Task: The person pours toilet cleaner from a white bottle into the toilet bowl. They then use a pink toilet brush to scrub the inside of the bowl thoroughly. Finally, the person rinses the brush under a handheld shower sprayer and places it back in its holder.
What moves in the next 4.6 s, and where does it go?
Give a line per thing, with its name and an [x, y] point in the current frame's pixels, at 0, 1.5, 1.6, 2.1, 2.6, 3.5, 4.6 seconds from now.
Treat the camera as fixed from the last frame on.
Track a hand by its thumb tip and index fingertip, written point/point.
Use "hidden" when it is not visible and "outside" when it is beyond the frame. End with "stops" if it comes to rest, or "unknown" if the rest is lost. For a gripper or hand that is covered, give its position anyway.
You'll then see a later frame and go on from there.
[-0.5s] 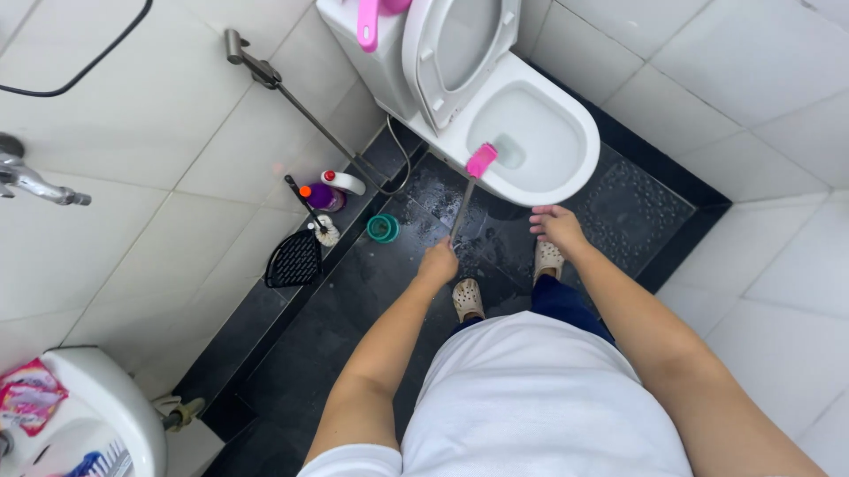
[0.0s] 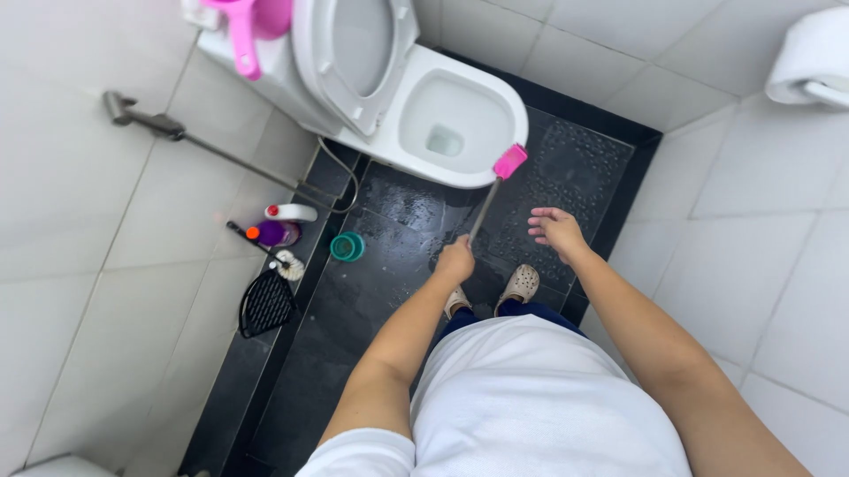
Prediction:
pink toilet brush: [488, 201] [428, 244] [410, 252] [323, 294] [313, 273] [320, 244] [284, 251]
left hand: [468, 244]/[467, 236] [430, 263]/[428, 258] [408, 269]/[406, 263] [324, 314]/[322, 312] [325, 296]/[318, 290] [326, 266]/[328, 263] [280, 250]/[278, 251]
right hand: [536, 219]/[532, 212] [509, 234]/[502, 229] [486, 248]/[480, 242] [389, 277]/[384, 272] [384, 266]/[381, 264] [360, 266]/[357, 264] [347, 267]/[345, 262]

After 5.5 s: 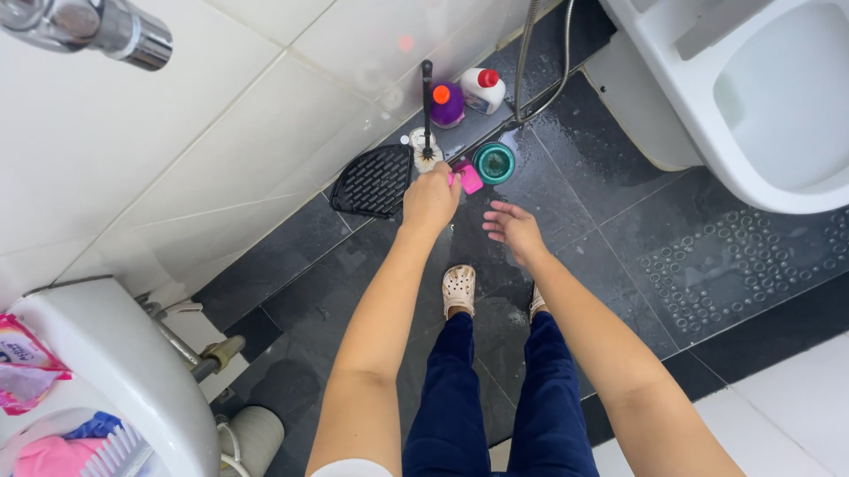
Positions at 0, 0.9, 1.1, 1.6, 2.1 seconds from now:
pink toilet brush: [460, 179] [453, 190] [453, 193] [467, 171] [463, 158]
black toilet brush with white bristles: [427, 118] [433, 123] [432, 135] [498, 158] [489, 154]
left hand: [458, 176]/[447, 176] [450, 187]/[444, 184] [451, 193]/[445, 188] [472, 165]/[464, 167] [464, 134]/[457, 135]
right hand: [498, 214]/[492, 205] [441, 84]/[450, 80] [451, 122]/[456, 114] [515, 156]/[518, 149] [494, 153]/[499, 141]

